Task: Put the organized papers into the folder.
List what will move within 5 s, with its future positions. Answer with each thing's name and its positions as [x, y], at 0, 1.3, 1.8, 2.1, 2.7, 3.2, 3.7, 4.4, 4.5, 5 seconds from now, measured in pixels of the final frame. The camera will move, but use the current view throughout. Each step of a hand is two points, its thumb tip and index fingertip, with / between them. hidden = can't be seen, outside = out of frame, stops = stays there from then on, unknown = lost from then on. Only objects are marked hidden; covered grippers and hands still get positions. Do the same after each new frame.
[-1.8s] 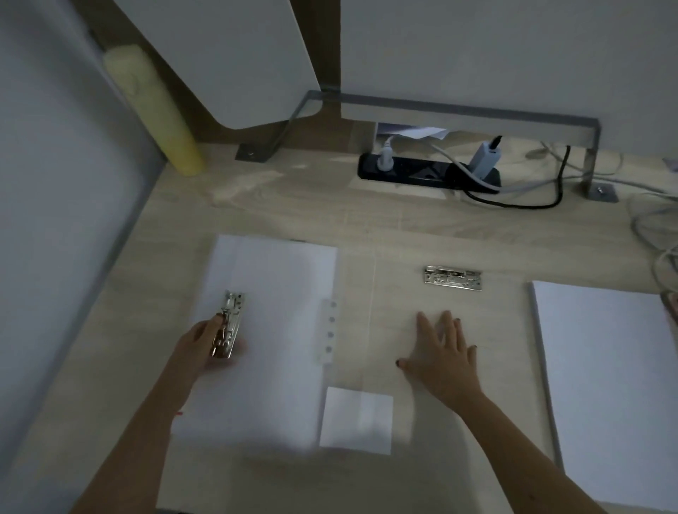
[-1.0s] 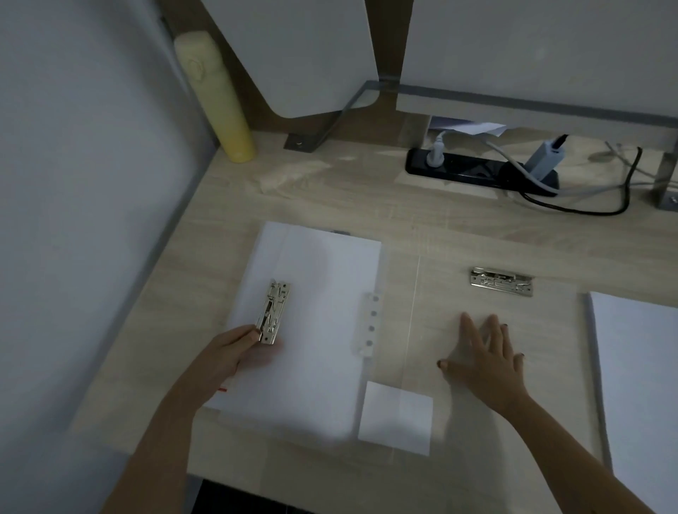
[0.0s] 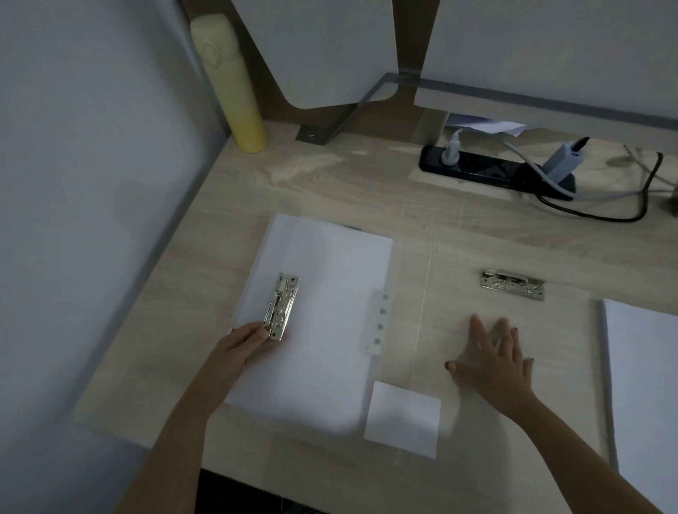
stack of white paper: [646, 401] [646, 401] [646, 401] [646, 401] [646, 401] outside outside outside stops
left hand: [265, 335]/[280, 333] [444, 316]/[435, 292] [464, 312]/[447, 278] [463, 314]/[447, 277] [457, 312]/[442, 281] [661, 424]/[639, 409] [662, 420]/[661, 422] outside outside outside
right hand: [446, 359]/[477, 310] [481, 307]/[504, 276] [494, 297]/[491, 269] [499, 287]/[501, 269] [636, 330]/[618, 312] outside/[668, 416] [673, 436]/[662, 418] outside outside outside

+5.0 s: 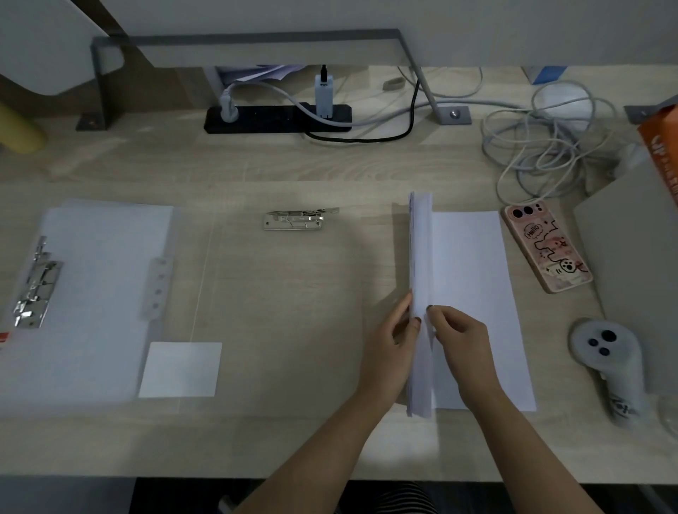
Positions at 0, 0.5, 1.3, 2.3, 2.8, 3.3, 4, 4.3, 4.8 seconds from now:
stack of white paper: [468, 307] [457, 308] [324, 320] [298, 316] [303, 320] [302, 321] [309, 321] [305, 319] [288, 316]
left hand: [415, 318]/[413, 287] [418, 300]/[402, 290] [251, 307]/[249, 297] [212, 295]/[212, 303] [216, 296]/[217, 308] [219, 300]/[213, 310] [216, 306]/[215, 291] [212, 305]/[211, 286] [256, 312]/[244, 277]
right hand: [430, 310]/[422, 331] [433, 307]/[411, 314] [375, 300]/[370, 292] [340, 299]/[337, 294] [349, 307]/[353, 303] [353, 303]/[358, 301] [350, 301]/[354, 300] [347, 301]/[349, 301] [337, 261]/[352, 247]

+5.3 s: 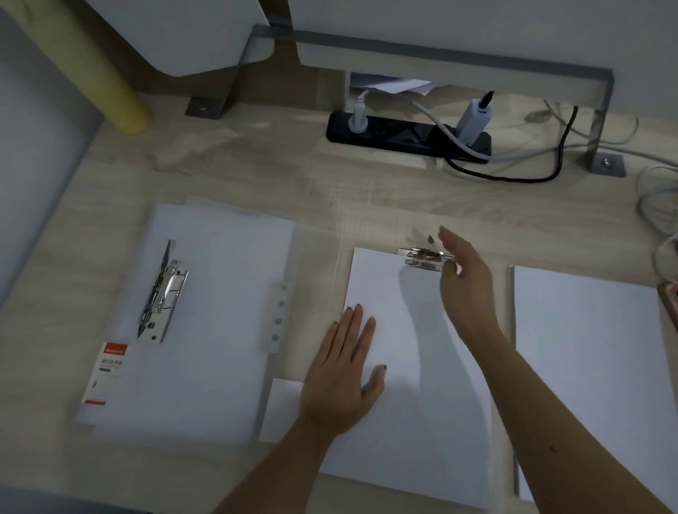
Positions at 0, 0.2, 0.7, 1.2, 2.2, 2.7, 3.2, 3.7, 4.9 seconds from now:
stack of white paper: [413, 371] [414, 371] [416, 369] [433, 355] stops
stack of white paper: [595, 384] [595, 384] [595, 384] [595, 384] [577, 394] [643, 387] [463, 331] [275, 340] [274, 333]
left hand: [381, 362]/[369, 317] [381, 361]/[368, 318] [384, 362]/[370, 319] [374, 360]/[365, 319] [533, 395]/[500, 353] [587, 366]/[547, 337] [403, 320]/[408, 301] [140, 289]/[143, 290] [157, 287]/[172, 301]
right hand: [452, 267]/[441, 228] [430, 270]/[420, 223] [391, 270]/[402, 239] [492, 317]/[504, 289] [661, 391]/[669, 403] outside [549, 343]/[537, 306] [311, 339]/[310, 316] [301, 343]/[301, 326]

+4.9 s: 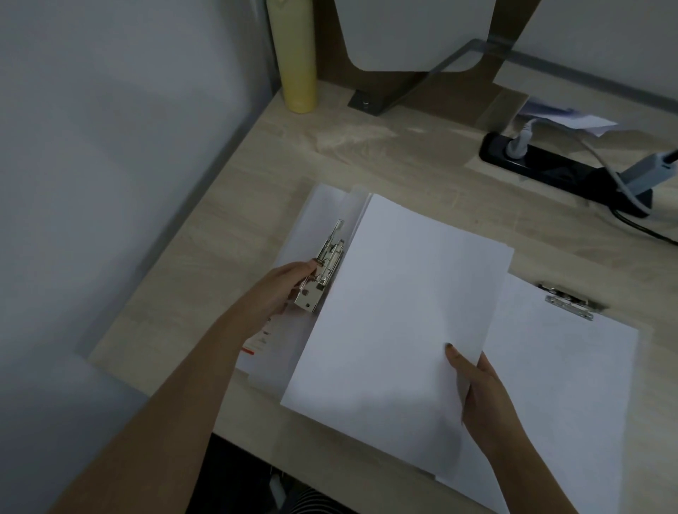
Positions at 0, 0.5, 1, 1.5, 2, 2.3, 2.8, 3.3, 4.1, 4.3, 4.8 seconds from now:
clear plastic folder with metal clips: [450, 355] [455, 354] [457, 355] [456, 357] [458, 359] [460, 360] [460, 357] [455, 355] [558, 405] [531, 391] [497, 369]
stack of white paper: [397, 331] [384, 318] [383, 322] [378, 324] [381, 327] [382, 329] [383, 329] [379, 329] hidden hidden hidden
left hand: [317, 260]/[325, 276] [314, 262]/[328, 267] [320, 246]/[335, 238] [318, 235]/[333, 249] [312, 264]/[314, 286] [313, 267]/[307, 296] [305, 298]/[306, 300] [309, 294]/[311, 302] [566, 384]/[561, 357] [519, 397]/[472, 345] [487, 341]/[447, 331]
right hand: [443, 349]/[440, 332] [426, 333]/[427, 322] [425, 340]/[427, 326] [423, 345]/[426, 331] [423, 346]/[424, 330] [426, 344]/[428, 330] [426, 346]/[428, 330] [424, 348]/[462, 324] outside [651, 457]/[640, 433] [595, 423]/[606, 438]

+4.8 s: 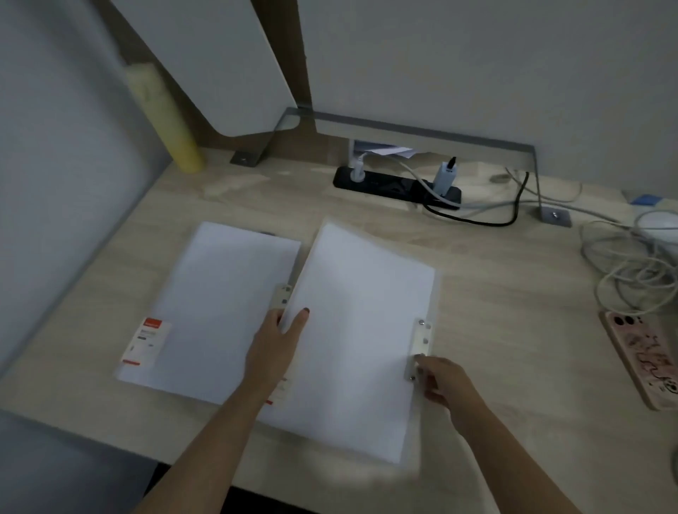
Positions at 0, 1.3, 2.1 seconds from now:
clear plastic folder with metal clips: [350, 339] [216, 299] [224, 217]
translucent folder filled with paper: [210, 309] [212, 306] [221, 225]
left hand: [306, 307]/[292, 312] [154, 375]/[144, 299] [174, 275]/[172, 214]
right hand: [415, 361]/[418, 369] [203, 399]/[267, 353] [229, 289]/[265, 238]

